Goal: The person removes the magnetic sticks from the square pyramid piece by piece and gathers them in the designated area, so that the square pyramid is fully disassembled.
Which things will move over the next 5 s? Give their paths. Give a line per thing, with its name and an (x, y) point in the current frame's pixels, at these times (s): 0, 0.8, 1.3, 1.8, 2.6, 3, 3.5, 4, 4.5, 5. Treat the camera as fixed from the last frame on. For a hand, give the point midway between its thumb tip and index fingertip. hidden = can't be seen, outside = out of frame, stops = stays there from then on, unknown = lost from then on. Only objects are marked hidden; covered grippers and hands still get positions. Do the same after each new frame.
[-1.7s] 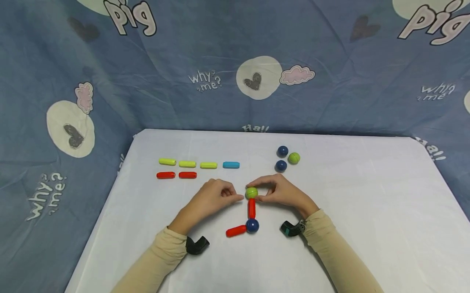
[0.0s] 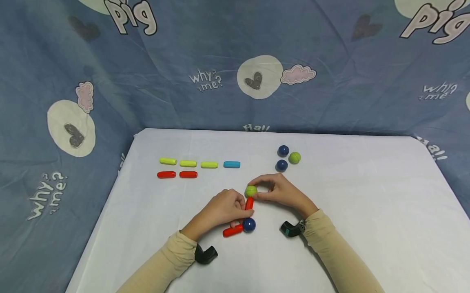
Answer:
green magnetic ball: (251, 191) (254, 190) (288, 174) (296, 173) stops
red magnetic stick: (249, 207) (249, 210) (248, 209) (248, 209) (251, 208) (234, 187) (210, 178) stops
red magnetic stick: (233, 231) (224, 261) stops
dark blue magnetic ball: (249, 225) (231, 281) stops
left hand: (241, 215) (240, 216) (239, 215) (240, 215) (242, 213) (227, 191) (202, 179) (201, 176) (219, 217) (216, 261)
right hand: (244, 190) (247, 188) (281, 173) (289, 172) stops

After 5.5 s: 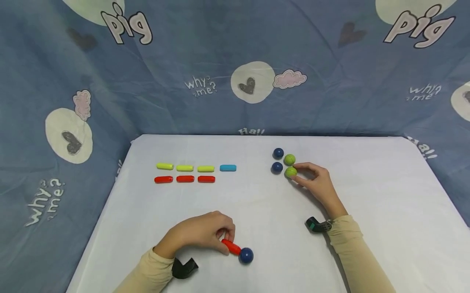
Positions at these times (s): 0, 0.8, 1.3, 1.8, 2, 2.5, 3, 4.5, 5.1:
red magnetic stick: (231, 247) (240, 193) (240, 191) (241, 190) (243, 195) stops
dark blue magnetic ball: (246, 256) (254, 196) (235, 203) (252, 196) (258, 197) (257, 196) (257, 197) (267, 184) (276, 180)
left hand: (223, 248) (234, 193) (237, 190) (234, 189) (233, 194) stops
right hand: (285, 172) (286, 171) (288, 169) (262, 184) (249, 195) (248, 197) (248, 197) (258, 185) (268, 180)

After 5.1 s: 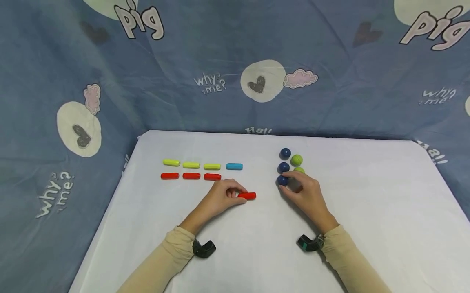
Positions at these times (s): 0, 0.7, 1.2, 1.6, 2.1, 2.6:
red magnetic stick: (247, 195) (237, 181) (233, 177) stops
left hand: (240, 196) (230, 181) (226, 177) stops

